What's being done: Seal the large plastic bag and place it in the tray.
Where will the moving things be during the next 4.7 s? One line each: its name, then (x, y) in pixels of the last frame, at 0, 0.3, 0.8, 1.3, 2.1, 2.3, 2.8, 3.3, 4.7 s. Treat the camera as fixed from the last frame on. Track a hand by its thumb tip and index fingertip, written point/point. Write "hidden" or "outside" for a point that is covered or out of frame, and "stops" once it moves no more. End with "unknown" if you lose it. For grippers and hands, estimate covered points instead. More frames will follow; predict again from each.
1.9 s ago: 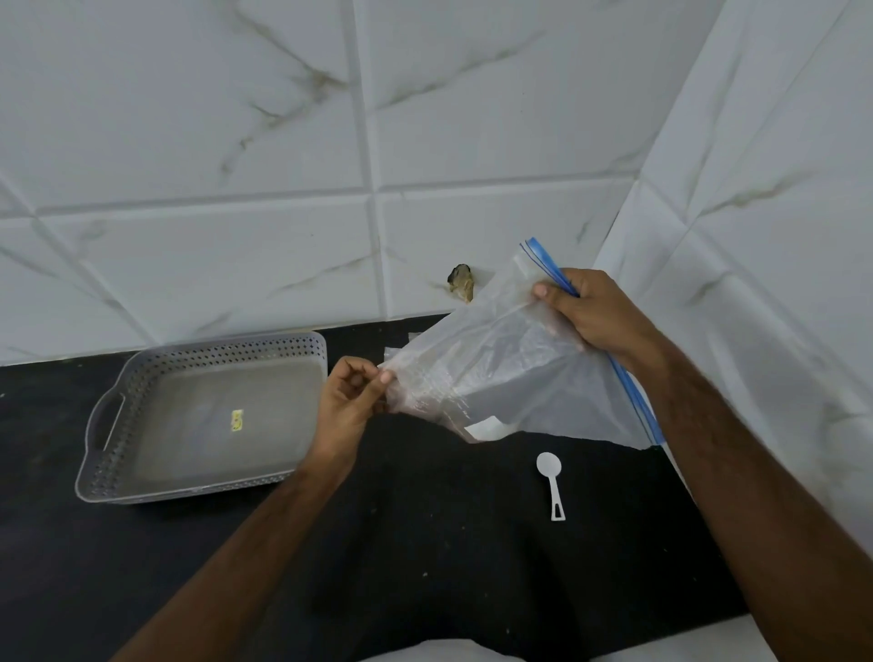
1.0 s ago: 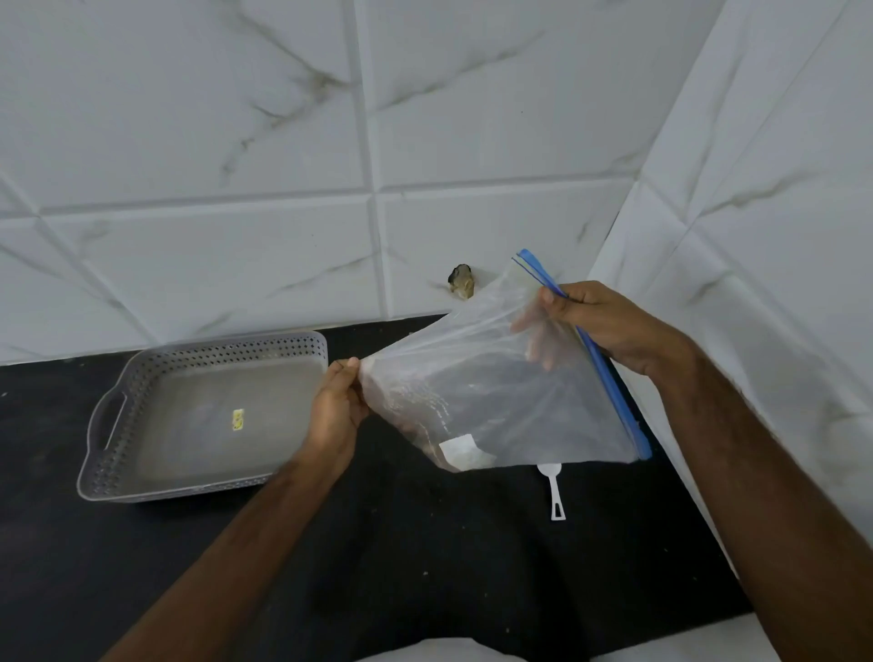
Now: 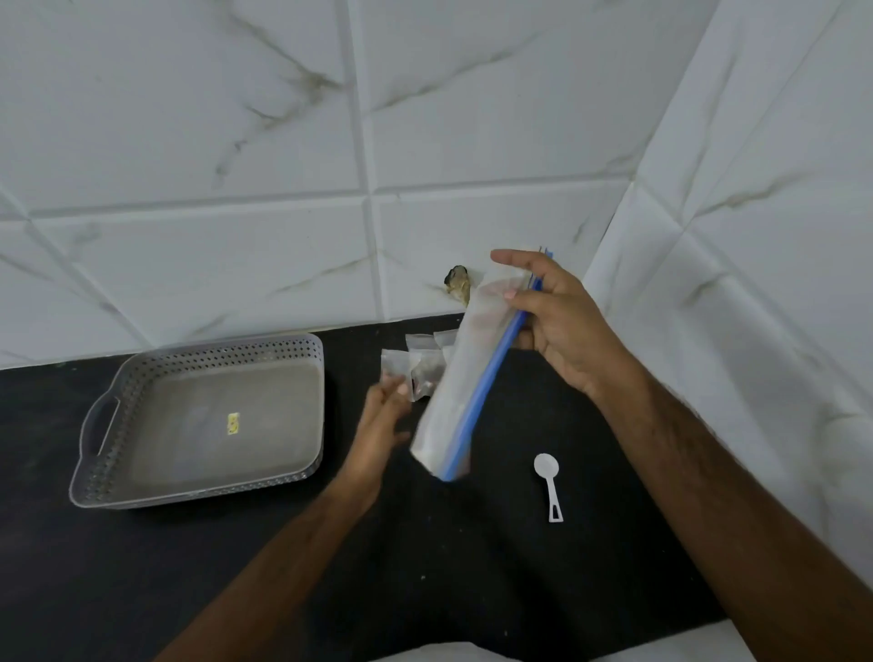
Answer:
large zip bag with blue seal: (475, 371) (451, 319) (460, 409) (456, 362) (439, 413) (438, 413) (435, 394) (429, 374) (474, 391)
left hand: (414, 382)/(412, 380) (422, 382)/(421, 312) (373, 318)/(378, 307) (358, 345)/(354, 329) (393, 371)/(390, 360) (398, 371)/(398, 362) (362, 339)/(352, 345) (351, 330)/(348, 332) (388, 413)/(401, 414)
right hand: (505, 296)/(494, 255) (507, 305)/(508, 261) (534, 309)/(551, 306) (542, 331)/(527, 335) (425, 371)/(423, 364) (415, 368)/(416, 366) (465, 333)/(474, 331) (503, 330)/(505, 328) (495, 322)/(497, 333)

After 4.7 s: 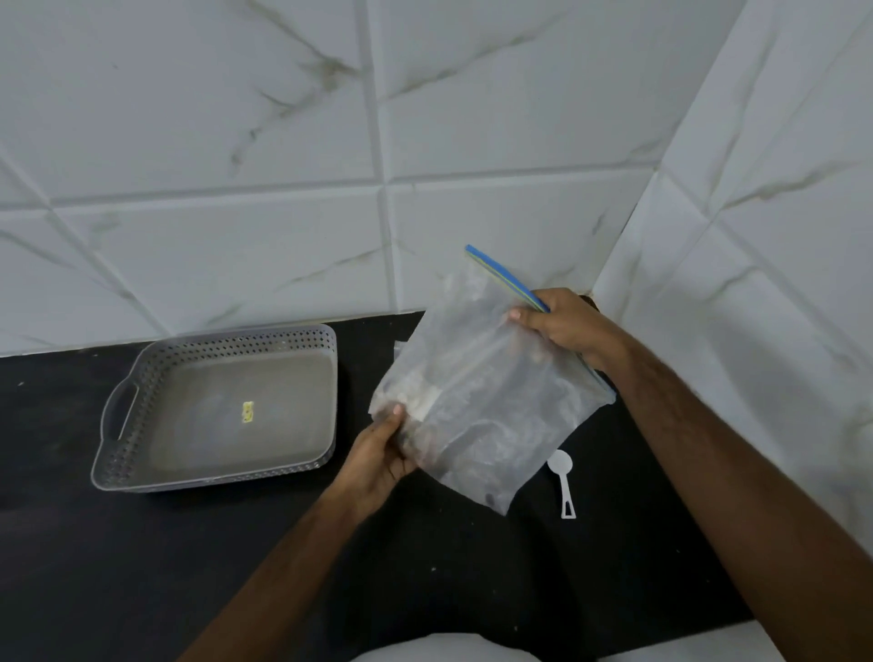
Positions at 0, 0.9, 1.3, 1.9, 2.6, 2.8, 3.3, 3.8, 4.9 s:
large zip bag with blue seal: (488, 385) (480, 452) (510, 398) (458, 326) (443, 389) (443, 393) (450, 399) (428, 420) (284, 382)
left hand: (401, 406)/(414, 406) (478, 482)/(436, 391) (420, 386)/(428, 378) (373, 304)/(384, 328) (381, 413)/(365, 359) (379, 401)/(368, 369) (367, 358)/(380, 356) (352, 388)/(369, 398) (273, 379)/(277, 362)
right hand: (511, 315)/(513, 326) (497, 397)/(482, 395) (513, 391)/(494, 367) (518, 348)/(498, 360) (498, 405)/(501, 351) (505, 393)/(507, 365) (515, 369)/(491, 381) (476, 411)/(462, 393) (282, 380)/(304, 366)

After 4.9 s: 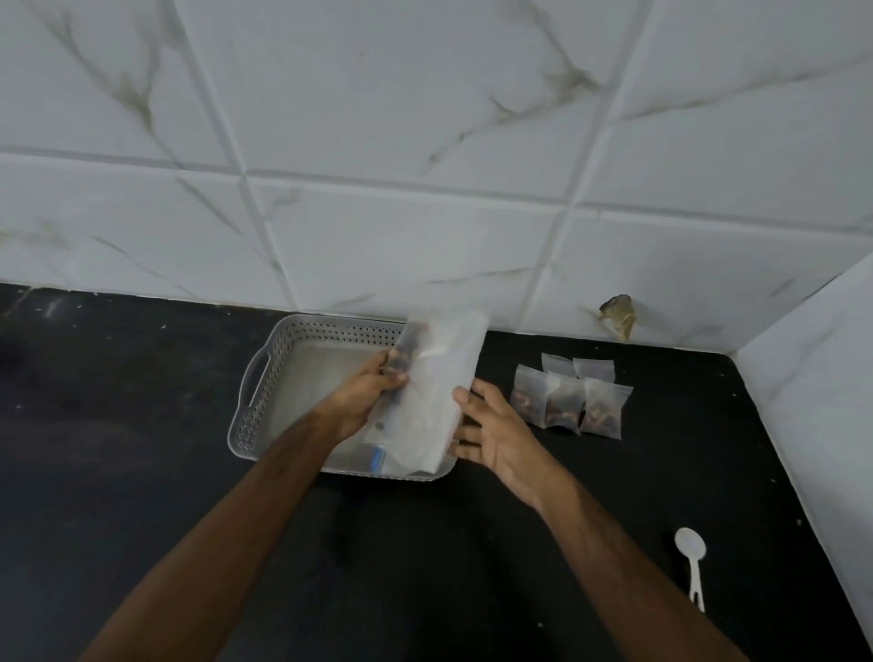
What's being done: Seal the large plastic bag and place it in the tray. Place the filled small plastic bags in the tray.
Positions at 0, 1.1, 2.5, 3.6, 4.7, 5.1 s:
large zip bag with blue seal: (426, 392) (431, 382) (449, 396) (461, 385) (451, 396) (451, 396)
small filled plastic bag: (529, 396) (529, 396) (529, 396) (528, 401) (342, 348) (324, 343)
left hand: (407, 383)/(408, 364) (419, 456)/(424, 396) (447, 382)/(424, 363) (475, 395)/(489, 373) (323, 342)/(321, 345) (301, 323)/(303, 326)
right hand: (447, 400)/(455, 383) (439, 412)/(433, 362) (466, 420)/(463, 363) (539, 386)/(538, 382) (349, 333)/(343, 328) (342, 329)/(325, 320)

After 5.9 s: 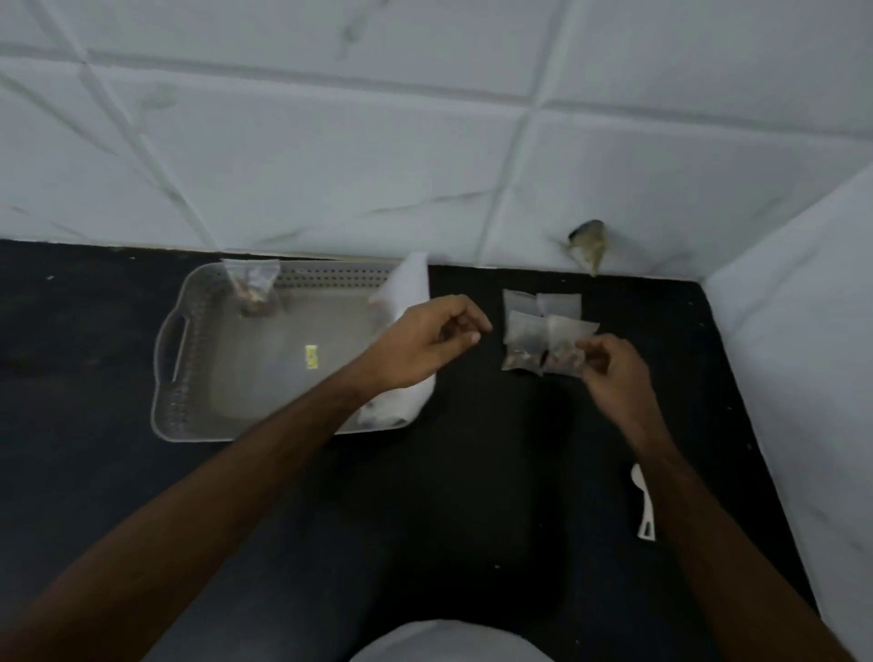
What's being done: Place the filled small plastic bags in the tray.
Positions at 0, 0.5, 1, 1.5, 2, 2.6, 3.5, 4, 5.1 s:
small filled plastic bag: (525, 341) (531, 343) (529, 352) (490, 325) (231, 298) (249, 306) stops
small filled plastic bag: (567, 345) (568, 346) (565, 348) (558, 322) (327, 273) (302, 289) (302, 284) stops
small filled plastic bag: (520, 302) (520, 302) (520, 302) (520, 302) (520, 302) (520, 302) (520, 302) (525, 319) (466, 270)
left hand: (476, 338)/(485, 329) (526, 336)/(521, 302) (525, 328)/(523, 325) (481, 304)/(479, 299) (211, 280)/(204, 277) (233, 291)/(232, 282) (363, 270)/(370, 260) (521, 312)/(510, 289) (473, 245)/(462, 251)
right hand: (575, 368)/(577, 351) (576, 347)/(583, 308) (571, 337)/(568, 328) (555, 304)/(562, 309) (324, 250)/(321, 252) (304, 272)/(295, 274) (529, 262)/(519, 254) (568, 322)/(578, 299) (558, 298)/(551, 301)

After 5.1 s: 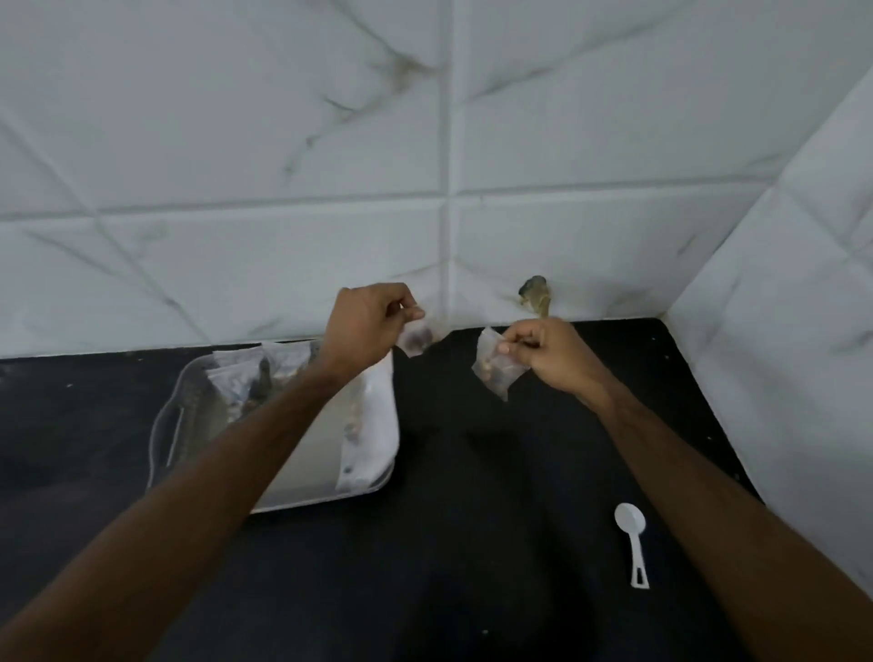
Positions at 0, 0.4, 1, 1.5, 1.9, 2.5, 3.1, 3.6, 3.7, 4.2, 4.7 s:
gray perforated plastic tray: (277, 426) (277, 426) (277, 426) (277, 426) (277, 426) (277, 426) (331, 435) (362, 435) stops
white plastic measuring spoon: (634, 542) (634, 542) (634, 542) (634, 542) (634, 542) (634, 542) (634, 542) (636, 541) (636, 541) (637, 540) (496, 466)
small filled plastic bag: (421, 334) (248, 362) (250, 406) (254, 409) (255, 408) (318, 399) stops
small filled plastic bag: (498, 363) (338, 343) (293, 389) (299, 378) (300, 374) (366, 367) stops
left hand: (419, 313)/(411, 319) (236, 335)/(235, 338) (225, 386)/(237, 383) (229, 381)/(241, 377) (234, 393)/(240, 372) (183, 425)/(172, 420) (251, 442)/(250, 429) (331, 473)/(332, 435) (370, 499)/(378, 471) (402, 522)/(407, 500) (403, 526)/(404, 502)
right hand: (502, 350)/(496, 353) (333, 322)/(329, 328) (288, 371)/(279, 375) (292, 367)/(287, 361) (298, 360)/(289, 345) (398, 382)/(418, 380) (443, 403)/(428, 418) (554, 479)/(558, 475) (588, 521)/(603, 512) (618, 547)/(633, 553) (481, 480)/(498, 472)

